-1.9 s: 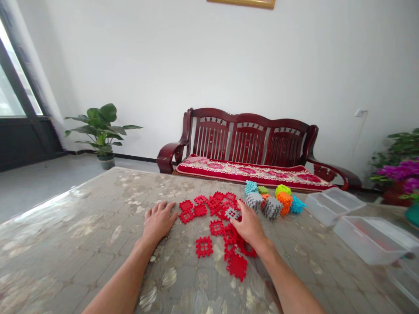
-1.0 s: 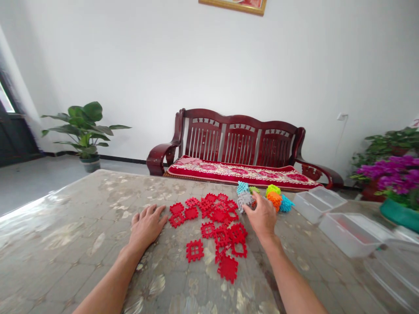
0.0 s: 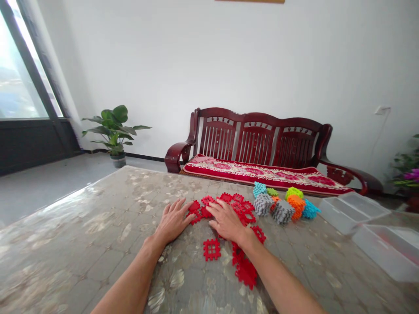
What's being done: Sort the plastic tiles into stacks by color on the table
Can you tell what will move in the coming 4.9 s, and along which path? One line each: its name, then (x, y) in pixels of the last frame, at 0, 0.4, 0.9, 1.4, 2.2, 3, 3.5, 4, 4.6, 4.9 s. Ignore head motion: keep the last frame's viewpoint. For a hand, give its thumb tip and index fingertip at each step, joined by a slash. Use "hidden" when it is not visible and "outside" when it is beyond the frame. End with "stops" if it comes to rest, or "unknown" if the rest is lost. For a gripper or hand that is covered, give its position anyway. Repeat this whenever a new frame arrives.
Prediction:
gray plastic tile: hidden (205, 210) (208, 208) (210, 206) (206, 225) (268, 202) hidden hidden hidden hidden
pile of red plastic tiles: (236, 216) (233, 219) (232, 221) (238, 224) (238, 224) (238, 224) (238, 224) (238, 224) (236, 229) (232, 229)
left hand: (192, 215)/(193, 203) (194, 217)/(195, 208) (186, 215)/(187, 213) (190, 215)/(188, 212) (192, 216)/(190, 208) (192, 215)/(189, 207) (192, 215)/(189, 207) (192, 215)/(189, 207) (197, 218)/(197, 208) (212, 234)/(210, 209)
right hand: (211, 223)/(205, 209) (212, 216)/(211, 215) (204, 217)/(198, 216) (212, 205)/(208, 196) (210, 234)/(202, 215) (274, 209)/(272, 190) unknown

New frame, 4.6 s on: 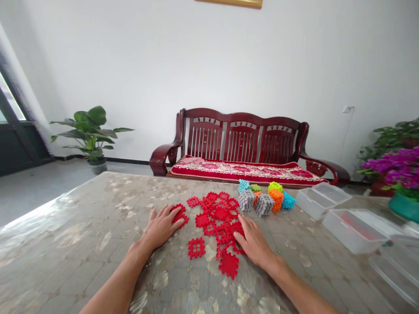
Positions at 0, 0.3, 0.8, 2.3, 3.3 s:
pile of red plastic tiles: (219, 225) (215, 226) (217, 226) (218, 212) (217, 211)
left hand: (182, 219)/(183, 209) (197, 233)/(196, 209) (206, 254)/(210, 224) (228, 263)/(231, 230) (232, 194)/(230, 189)
right hand: (236, 233)/(236, 215) (224, 238)/(229, 213) (224, 250)/(222, 223) (238, 209)/(232, 216) (222, 236)/(221, 216)

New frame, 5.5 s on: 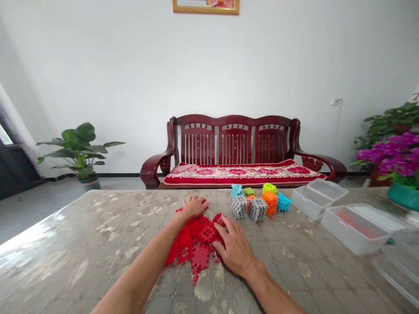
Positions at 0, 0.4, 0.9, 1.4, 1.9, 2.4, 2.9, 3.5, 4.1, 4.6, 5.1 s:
pile of red plastic tiles: (196, 239) (195, 239) (200, 240) (200, 236) (198, 234) (199, 232) (201, 230) (201, 231) (201, 232) (198, 234) (197, 232)
left hand: (207, 204)/(208, 205) (199, 202)/(203, 205) (192, 216)/(196, 210) (210, 283)/(205, 232) (167, 235)/(165, 226) (168, 233)/(161, 224) (166, 233)/(163, 226) (165, 237)/(162, 228) stops
right hand: (215, 241)/(214, 224) (220, 233)/(218, 222) (220, 233)/(221, 219) (218, 235)/(221, 220) (228, 227)/(226, 217) (220, 232)/(222, 219) (234, 228)/(229, 216) (231, 232)/(225, 227) (234, 232)/(228, 226) (222, 250)/(217, 234) (207, 258)/(203, 236)

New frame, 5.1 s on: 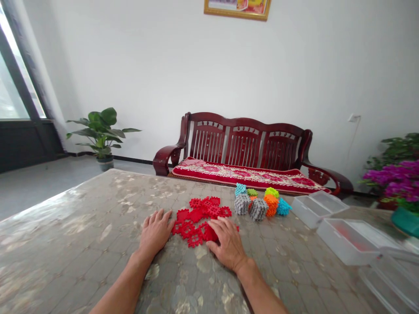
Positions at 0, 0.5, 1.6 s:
right hand: (209, 242)/(208, 223) (212, 237)/(207, 225) (252, 218)/(268, 211)

